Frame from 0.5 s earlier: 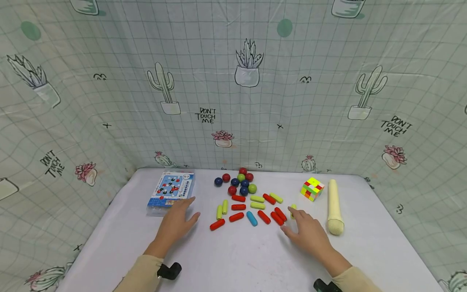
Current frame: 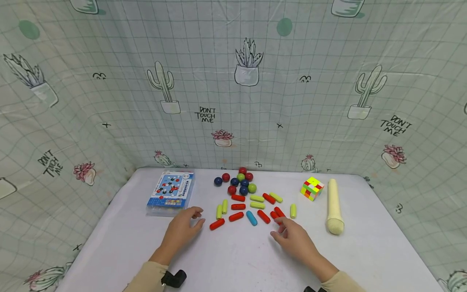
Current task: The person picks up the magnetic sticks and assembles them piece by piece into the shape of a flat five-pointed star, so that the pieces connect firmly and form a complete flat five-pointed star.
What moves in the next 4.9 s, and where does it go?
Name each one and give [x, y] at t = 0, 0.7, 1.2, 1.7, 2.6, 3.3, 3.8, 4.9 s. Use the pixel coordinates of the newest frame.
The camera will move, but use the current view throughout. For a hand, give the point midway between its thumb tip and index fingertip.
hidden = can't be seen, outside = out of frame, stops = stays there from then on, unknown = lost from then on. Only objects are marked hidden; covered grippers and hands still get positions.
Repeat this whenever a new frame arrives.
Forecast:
light blue magnetic stick: [252, 218] [252, 218] [251, 218] [253, 220] [255, 227] [256, 227] [255, 227] [258, 230]
red magnetic ball: [231, 191] [231, 191] [231, 191] [231, 191] [231, 191] [232, 189] [229, 188] [244, 211]
left hand: [206, 215] [217, 220] [219, 218] [221, 212] [230, 191] [234, 188] [232, 187] [247, 210]
right hand: [274, 227] [258, 223] [253, 218] [255, 221] [256, 228] stops

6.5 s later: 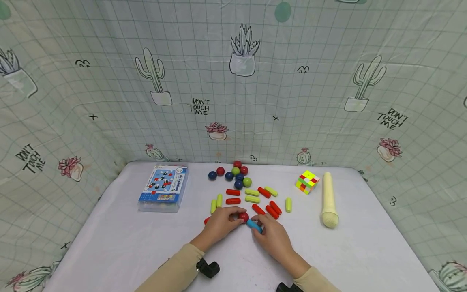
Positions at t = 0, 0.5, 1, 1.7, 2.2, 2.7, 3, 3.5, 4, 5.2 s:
red magnetic stick: hidden hidden [231, 211] [232, 219] [231, 221] [231, 221] [234, 222] [235, 224] [235, 223] hidden
left hand: [247, 215] [241, 212] [234, 209] [234, 217] [237, 218] [238, 219] [239, 220] [240, 221] [241, 219] [247, 212]

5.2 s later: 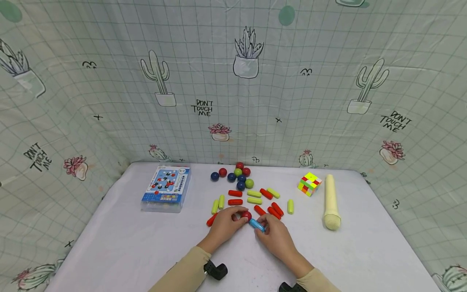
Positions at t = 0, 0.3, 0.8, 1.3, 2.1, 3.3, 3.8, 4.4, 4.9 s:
green magnetic ball: [250, 183] [250, 183] [250, 183] [250, 183] [249, 183] [249, 185] [255, 196] [265, 213] [269, 226]
right hand: [259, 225] [259, 226] [259, 224] [261, 201] [253, 181] [250, 184] [255, 195] [265, 213] [269, 225]

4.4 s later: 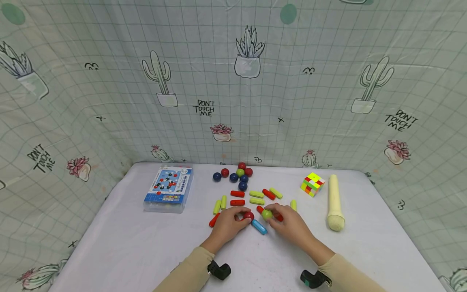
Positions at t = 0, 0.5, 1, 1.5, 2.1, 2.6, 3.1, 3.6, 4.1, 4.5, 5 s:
green magnetic ball: [267, 214] [272, 227] [270, 236] [270, 235] [269, 235] hidden hidden hidden hidden hidden hidden
right hand: [267, 213] [271, 226] [270, 234] [269, 233] [264, 228] [256, 217] [248, 215] stops

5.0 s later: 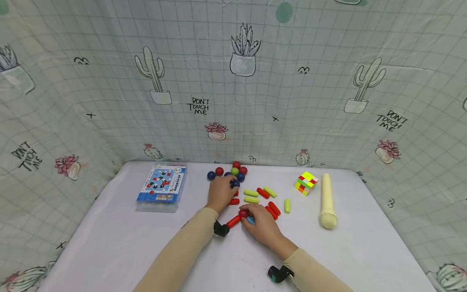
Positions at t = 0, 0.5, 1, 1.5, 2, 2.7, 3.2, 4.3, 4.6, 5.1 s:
dark blue magnetic ball: [235, 183] [227, 193] [224, 216] [221, 229] stops
red magnetic stick: [271, 213] [271, 213] [271, 213] [271, 213] [271, 213] [271, 213] [271, 212] [275, 229] [270, 237] [261, 241]
left hand: [239, 183] [232, 191] [229, 215] [227, 227] stops
right hand: [242, 213] [243, 213] [243, 213] [243, 213] [248, 216] [257, 225] [268, 212] [276, 230] [271, 239] [261, 240]

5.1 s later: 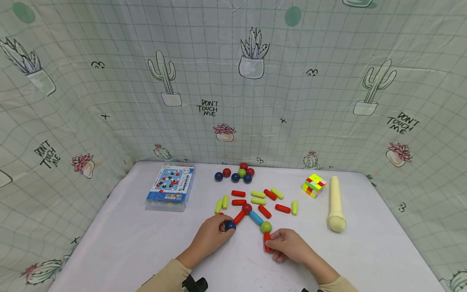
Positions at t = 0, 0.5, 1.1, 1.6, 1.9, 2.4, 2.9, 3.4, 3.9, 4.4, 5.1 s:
red magnetic stick: hidden hidden hidden [216, 219] [217, 220] [218, 223] [222, 231] [227, 235] [227, 238] [230, 239] [227, 243]
left hand: [235, 224] [236, 224] [237, 225] [221, 217] [220, 221] [223, 220] [226, 230] [228, 234] [231, 235] [233, 237] [241, 227]
right hand: [268, 241] [271, 234] [266, 226] stops

